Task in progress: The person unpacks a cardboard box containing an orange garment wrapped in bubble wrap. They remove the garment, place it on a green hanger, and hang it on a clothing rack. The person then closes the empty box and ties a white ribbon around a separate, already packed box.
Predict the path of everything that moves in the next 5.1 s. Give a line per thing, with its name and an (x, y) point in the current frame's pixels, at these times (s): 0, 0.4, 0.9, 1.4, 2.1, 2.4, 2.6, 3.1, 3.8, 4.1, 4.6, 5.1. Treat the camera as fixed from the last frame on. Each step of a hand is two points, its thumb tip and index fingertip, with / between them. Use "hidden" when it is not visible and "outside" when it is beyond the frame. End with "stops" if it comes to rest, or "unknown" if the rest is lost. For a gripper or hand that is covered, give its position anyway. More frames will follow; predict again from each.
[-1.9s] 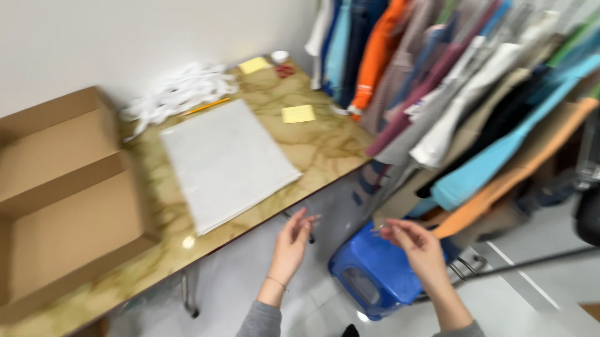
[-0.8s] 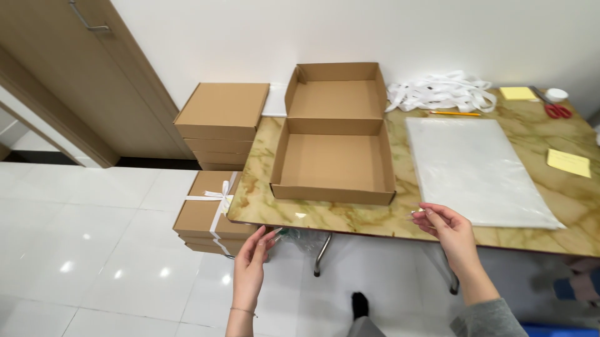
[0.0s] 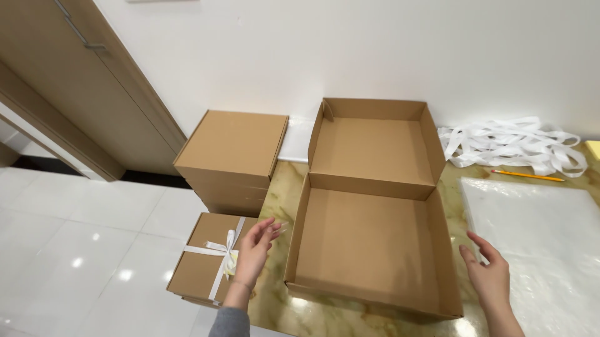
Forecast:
plain cardboard box: (370, 206) (370, 200) (371, 204) (370, 191) (377, 241) (378, 255) (374, 258) (369, 259) (404, 238) (403, 213) (386, 192) (384, 197)
left hand: (270, 229)/(275, 220) (295, 161)/(298, 160) (319, 131)/(314, 134) (309, 138)/(308, 136) (282, 242)/(291, 237) (274, 275)/(293, 272) (273, 283)/(289, 277) (284, 293)/(283, 281) (265, 237)/(272, 219) (289, 209)/(278, 197) (297, 179)/(287, 163) (282, 149)/(296, 141)
right hand: (463, 248)/(467, 233) (447, 246)/(447, 237) (447, 246)/(448, 234) (446, 245)/(447, 236) (509, 248)/(478, 243) (478, 283)/(472, 279) (471, 299)/(473, 299) (452, 309)/(456, 310) (550, 262)/(533, 232) (569, 233)/(536, 205) (504, 176)/(502, 165) (525, 167)/(512, 153)

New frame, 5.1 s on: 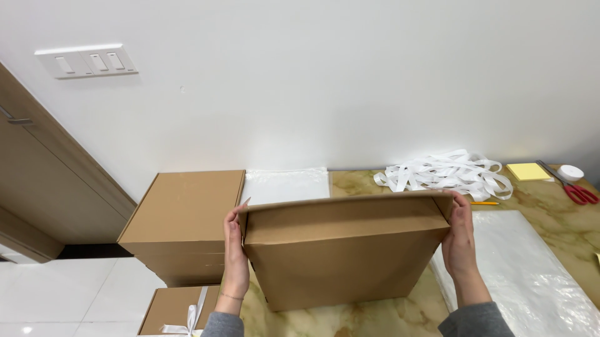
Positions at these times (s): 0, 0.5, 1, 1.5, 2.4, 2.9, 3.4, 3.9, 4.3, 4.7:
plain cardboard box: (345, 249) (354, 266) (367, 320) (353, 309) (229, 227) (203, 243) (218, 214) (222, 203) (216, 200) (205, 195)
left hand: (230, 222)/(246, 208) (254, 291)/(238, 257) outside outside (110, 332)/(120, 334) (71, 304)/(90, 302) (100, 228)/(110, 235) (105, 216)/(118, 228) (102, 222)/(108, 234) (146, 261)/(172, 264)
right hand: (461, 208)/(448, 193) (474, 274)/(474, 247) outside outside (290, 249)/(296, 254) (236, 260)/(242, 259) (217, 230)/(241, 242) (216, 215)/(232, 225) (218, 228)/(232, 230) (271, 313)/(264, 307)

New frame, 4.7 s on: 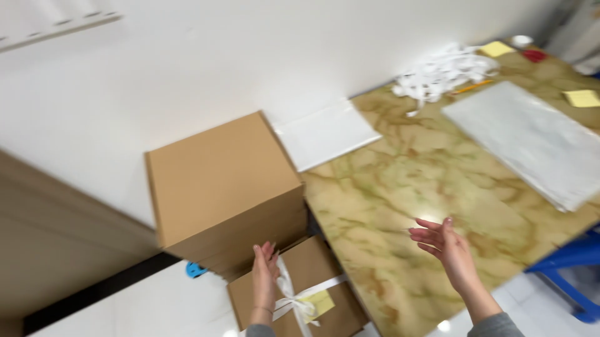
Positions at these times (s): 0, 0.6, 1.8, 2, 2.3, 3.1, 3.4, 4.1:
left hand: (255, 248)/(268, 242) (424, 227)/(426, 224) (492, 141)/(488, 141) (478, 137)/(473, 137) (481, 140)/(471, 139) (498, 144)/(485, 143) (498, 183)/(481, 180) outside
right hand: (448, 217)/(417, 223) outside outside outside outside/(590, 110) (567, 89)/(552, 88) (543, 103)/(529, 105) (486, 271)/(472, 273)

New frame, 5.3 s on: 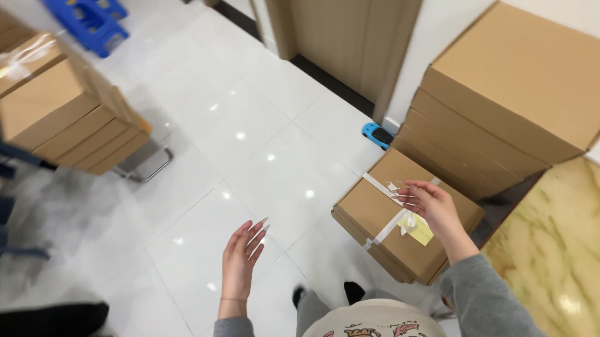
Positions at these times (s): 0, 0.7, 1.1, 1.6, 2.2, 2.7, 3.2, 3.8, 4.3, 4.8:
cardboard gift box with ribbon: (408, 211) (408, 211) (408, 211) (411, 190) (392, 163) (382, 135) (486, 250) outside outside outside
white ribbon with bow: (407, 210) (407, 210) (407, 210) (409, 193) (395, 161) (383, 128) (501, 236) outside outside outside
yellow handwritten sticky note: (418, 227) (418, 227) (418, 227) (417, 220) (403, 188) (401, 160) (512, 292) outside outside outside
left hand: (246, 231)/(252, 224) (315, 152)/(320, 154) (343, 182)/(338, 181) (365, 181)/(343, 188) (328, 152)/(326, 160) (292, 134)/(297, 139) (377, 183)/(375, 191) (525, 291)/(507, 290) (562, 291)/(538, 298) outside/(588, 278)
right hand: (413, 188)/(406, 184) (417, 237)/(420, 235) (414, 264)/(425, 281) (434, 255)/(427, 264) (417, 238)/(411, 249) (425, 225)/(416, 233) outside outside outside outside

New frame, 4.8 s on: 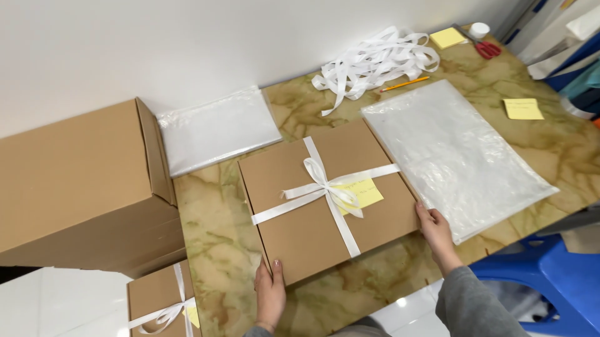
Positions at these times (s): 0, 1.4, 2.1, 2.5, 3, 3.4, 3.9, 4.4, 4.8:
white ribbon with bow: (326, 187) (320, 175) (320, 175) (320, 175) (320, 175) (320, 175) (320, 175) (320, 175) (321, 184)
yellow handwritten sticky note: (358, 195) (461, 188) (538, 142) (513, 110) (512, 110) (512, 105) stops
left hand: (275, 263)/(267, 252) (372, 195)/(380, 190) (507, 156)/(509, 153) (500, 122)/(499, 123) (504, 121)/(502, 122) (494, 105)/(491, 103) (416, 125)/(411, 118) (309, 206)/(305, 200) (298, 185)/(292, 187)
right hand: (418, 201)/(420, 220) (494, 185)/(495, 191) (573, 135)/(571, 137) (542, 99)/(541, 102) (543, 99)/(549, 101) (548, 95)/(553, 94) (493, 98)/(493, 97) (375, 179)/(374, 180) (362, 191)/(363, 173)

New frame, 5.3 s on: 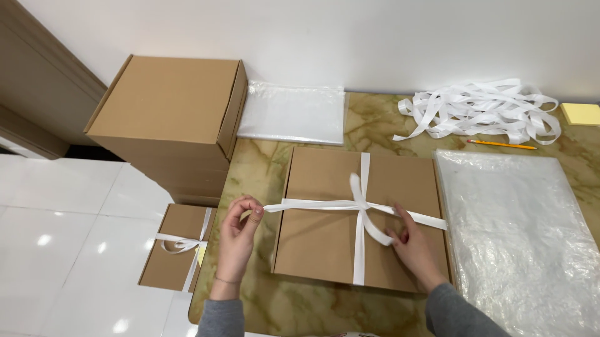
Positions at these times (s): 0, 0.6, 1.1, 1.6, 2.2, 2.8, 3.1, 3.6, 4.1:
white ribbon with bow: (361, 205) (362, 212) (363, 217) (364, 217) (358, 215) (345, 227) (345, 229) stops
left hand: (260, 208)/(260, 213) (360, 207)/(356, 201) (361, 216)/(357, 212) (354, 208)/(354, 207) (354, 211)/(352, 210) (334, 238)/(332, 236) (339, 239)/(336, 238) (341, 223)/(339, 218) (334, 233)/(335, 230)
right hand: (389, 232)/(396, 205) (394, 239)/(407, 218) (397, 244)/(404, 222) (398, 243)/(405, 219) (400, 238)/(407, 217) (399, 239)/(404, 220) (397, 237)/(398, 224) (395, 237)/(395, 228) (396, 235)/(395, 228)

